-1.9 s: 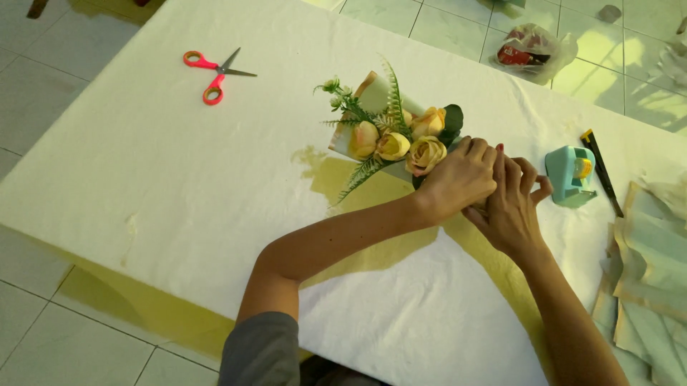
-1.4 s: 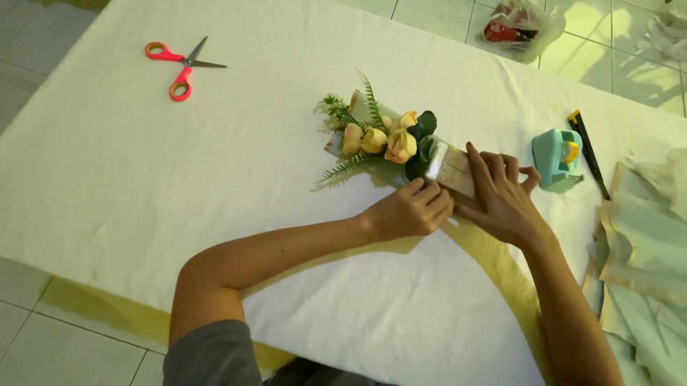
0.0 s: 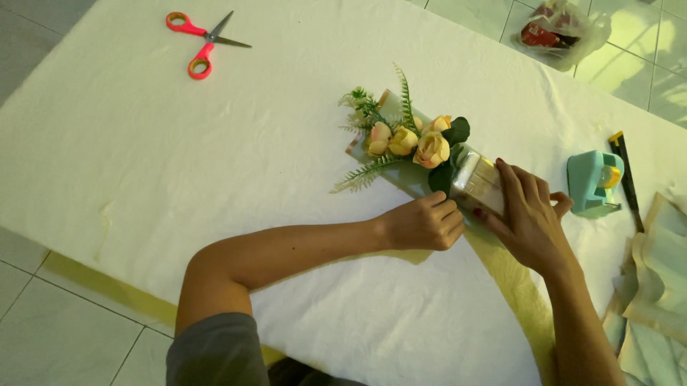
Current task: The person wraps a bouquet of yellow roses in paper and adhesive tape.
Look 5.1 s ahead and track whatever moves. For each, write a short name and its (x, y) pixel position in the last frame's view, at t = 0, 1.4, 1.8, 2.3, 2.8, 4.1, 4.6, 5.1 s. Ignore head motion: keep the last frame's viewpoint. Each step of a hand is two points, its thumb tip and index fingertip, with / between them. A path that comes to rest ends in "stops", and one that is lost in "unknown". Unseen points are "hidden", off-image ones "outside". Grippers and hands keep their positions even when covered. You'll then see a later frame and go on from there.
yellow rose bouquet with cardboard base: (440, 155) (678, 33) outside outside outside outside outside outside
folded pale green wrapping paper: (416, 174) outside outside outside outside outside (588, 15) (603, 28)
left hand: (448, 209)/(435, 231) (571, 108)/(581, 61) (629, 87)/(619, 30) (585, 83)/(582, 47) (601, 92)/(601, 35) (555, 48)/outside (515, 25)/outside (526, 28)/outside
right hand: (480, 208)/(498, 163) (574, 107)/outside (594, 97)/outside (655, 88)/outside (671, 92)/outside (590, 105)/outside outside/(660, 114) outside

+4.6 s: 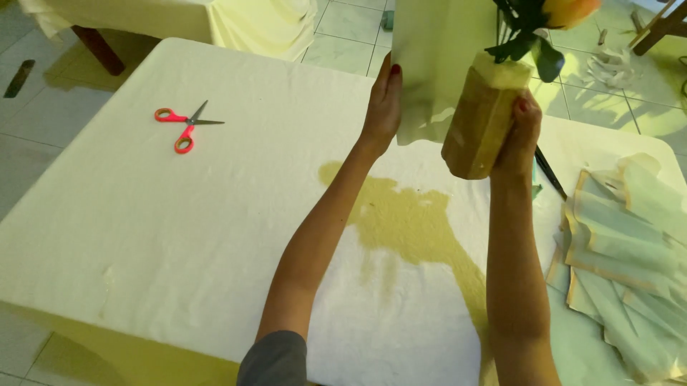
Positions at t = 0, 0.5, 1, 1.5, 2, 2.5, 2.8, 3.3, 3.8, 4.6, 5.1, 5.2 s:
yellow rose bouquet with cardboard base: (507, 64) (537, 71) (573, 82) (639, 76) (499, 69) (474, 71) (476, 68) (465, 57) (402, 114) (405, 192) (418, 188) (405, 209)
folded pale green wrapping paper: (440, 54) (451, 59) (453, 60) (454, 61) (439, 41) (419, 44) (433, 43) (419, 32) (399, 117) (382, 223) stops
left hand: (396, 67)/(402, 45) (403, 68)/(415, 44) (399, 66)/(411, 44) (403, 75)/(419, 56) (419, 87)/(416, 52) (412, 91)/(411, 49) (433, 123)/(435, 49) (441, 139)/(424, 46) (416, 147)/(378, 127) (397, 296)/(415, 269) (406, 296)/(419, 268) (406, 290)/(416, 271)
right hand: (519, 101)/(504, 103) (541, 98)/(539, 98) (573, 108)/(546, 75) (677, 114)/(609, 56) (446, 115)/(514, 69) (421, 124)/(490, 93) (422, 120)/(499, 84) (524, 112)/(565, 67) (450, 137)/(437, 123) (443, 250)/(438, 204) (448, 268)/(460, 213) (439, 274)/(446, 224)

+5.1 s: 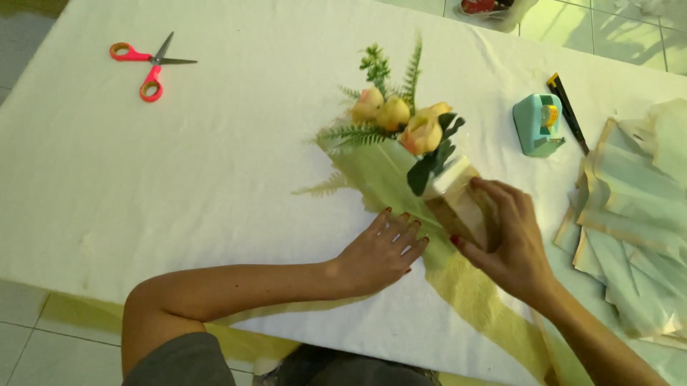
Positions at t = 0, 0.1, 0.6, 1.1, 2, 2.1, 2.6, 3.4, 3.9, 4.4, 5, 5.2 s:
yellow rose bouquet with cardboard base: (429, 152) (413, 175) (402, 172) (401, 173) (403, 172) (400, 173) (406, 168) (407, 168) (409, 166) (413, 164) (437, 126) (437, 107)
folded pale green wrapping paper: (389, 184) (389, 184) (389, 184) (389, 184) (389, 184) (389, 184) (389, 184) (389, 184) (381, 179) (380, 165) (415, 100) (420, 82)
left hand: (408, 265)/(424, 238) (410, 260)/(422, 242) (407, 255)/(416, 239) (406, 254)/(410, 244) (406, 227)/(398, 249) (410, 230)/(395, 253) (418, 244)/(408, 251) (415, 230)/(402, 240) (436, 217)/(427, 221) (422, 218)/(487, 179) (475, 175)/(486, 167) (477, 167)/(483, 172)
right hand: (458, 242)/(477, 182) (447, 247)/(459, 193) (437, 247)/(446, 196) (438, 248)/(443, 196) (445, 238)/(444, 194) (445, 238)/(444, 198) (447, 237)/(463, 185) (446, 234)/(457, 186) (444, 238)/(457, 189) (447, 237)/(489, 187) (462, 223)/(535, 151) (480, 216)/(539, 142)

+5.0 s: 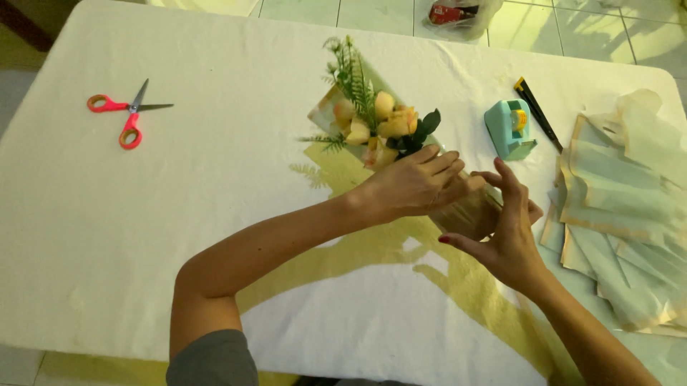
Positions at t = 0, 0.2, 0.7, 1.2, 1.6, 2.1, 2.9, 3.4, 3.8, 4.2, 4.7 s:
yellow rose bouquet with cardboard base: (406, 145) (401, 129) (384, 133) (387, 130) (400, 96) (394, 104) (371, 112) (370, 120) (374, 120) (371, 136) (351, 172)
folded pale green wrapping paper: (384, 120) (385, 105) (376, 106) (363, 97) (366, 82) (363, 93) (345, 99) (344, 102) (349, 97) (374, 112) (363, 150)
left hand: (448, 188)/(458, 180) (446, 182)/(452, 187) (442, 181)/(451, 186) (463, 186)/(466, 170) (475, 149)/(483, 133) (432, 154)/(494, 142) (401, 162)/(466, 84) (402, 158)/(428, 110) (421, 136)/(433, 117) (421, 157)/(431, 155) (408, 208)/(411, 201)
right hand: (441, 237)/(499, 161) (455, 229)/(500, 154) (424, 225)/(474, 154) (416, 192)/(462, 135) (422, 151)/(454, 123) (416, 153)/(440, 122) (422, 163)/(440, 105) (422, 163)/(436, 105) (427, 162)/(444, 106) (563, 105)/(560, 100) (516, 124)/(523, 133)

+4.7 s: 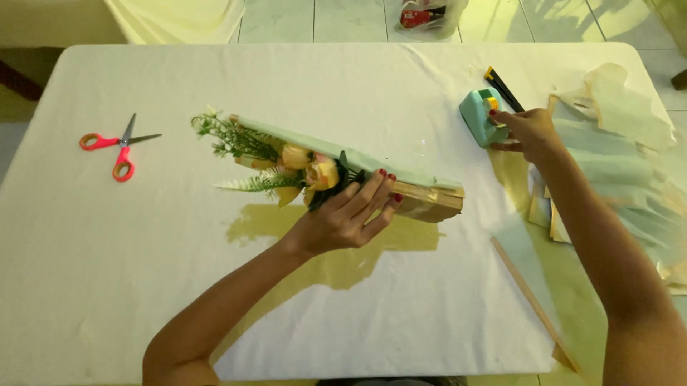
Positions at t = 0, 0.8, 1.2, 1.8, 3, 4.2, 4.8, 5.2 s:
yellow rose bouquet with cardboard base: (333, 178) (321, 188) (320, 185) (303, 174) (276, 170) (268, 175) (281, 177) (287, 183)
folded pale green wrapping paper: (343, 157) (333, 167) (334, 164) (314, 151) (279, 143) (276, 147) (287, 148) (294, 154)
left hand: (391, 206)/(393, 199) (374, 208)/(383, 198) (373, 205)/(381, 196) (357, 190)/(369, 185) (337, 176)/(340, 165) (329, 176)/(339, 162) (335, 169)/(348, 165) (341, 177)/(356, 172)
right hand: (492, 114)/(500, 122) (510, 123)/(508, 126) (497, 138)/(499, 145) (480, 128)/(474, 126) (381, 115)/(397, 74) (410, 135)/(391, 101) (407, 143)/(395, 139) (411, 158)/(407, 146)

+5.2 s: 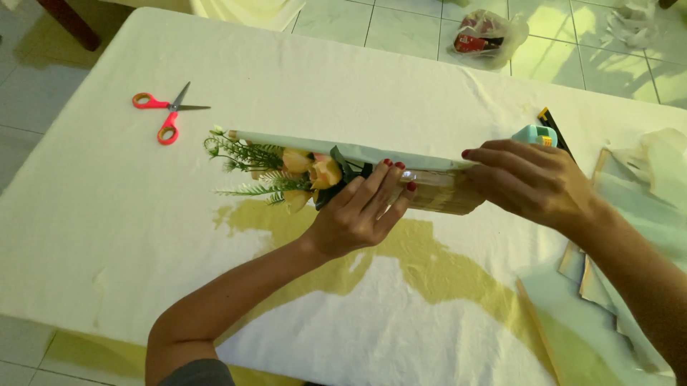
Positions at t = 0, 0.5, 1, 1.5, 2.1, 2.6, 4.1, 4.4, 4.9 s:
yellow rose bouquet with cardboard base: (338, 180) (345, 183) (343, 189) (331, 183) (326, 175) (324, 176) (311, 198) stops
folded pale green wrapping paper: (352, 153) (361, 158) (354, 162) (341, 159) (326, 158) (321, 161) (269, 199) stops
left hand: (392, 186)/(410, 184) (397, 188)/(413, 184) (392, 184)/(406, 182) (372, 173)/(392, 170) (365, 202)/(374, 158) (363, 201)/(370, 157) (358, 215)/(354, 185) (359, 213)/(355, 186) (356, 220)/(359, 184)
right hand: (470, 182)/(469, 169) (473, 178)/(469, 185) (471, 196)/(455, 192) (558, 154)/(555, 138) (544, 153)/(546, 160) (554, 162)/(553, 169) (422, 200)/(351, 193) (427, 193)/(360, 193) (417, 191)/(350, 207)

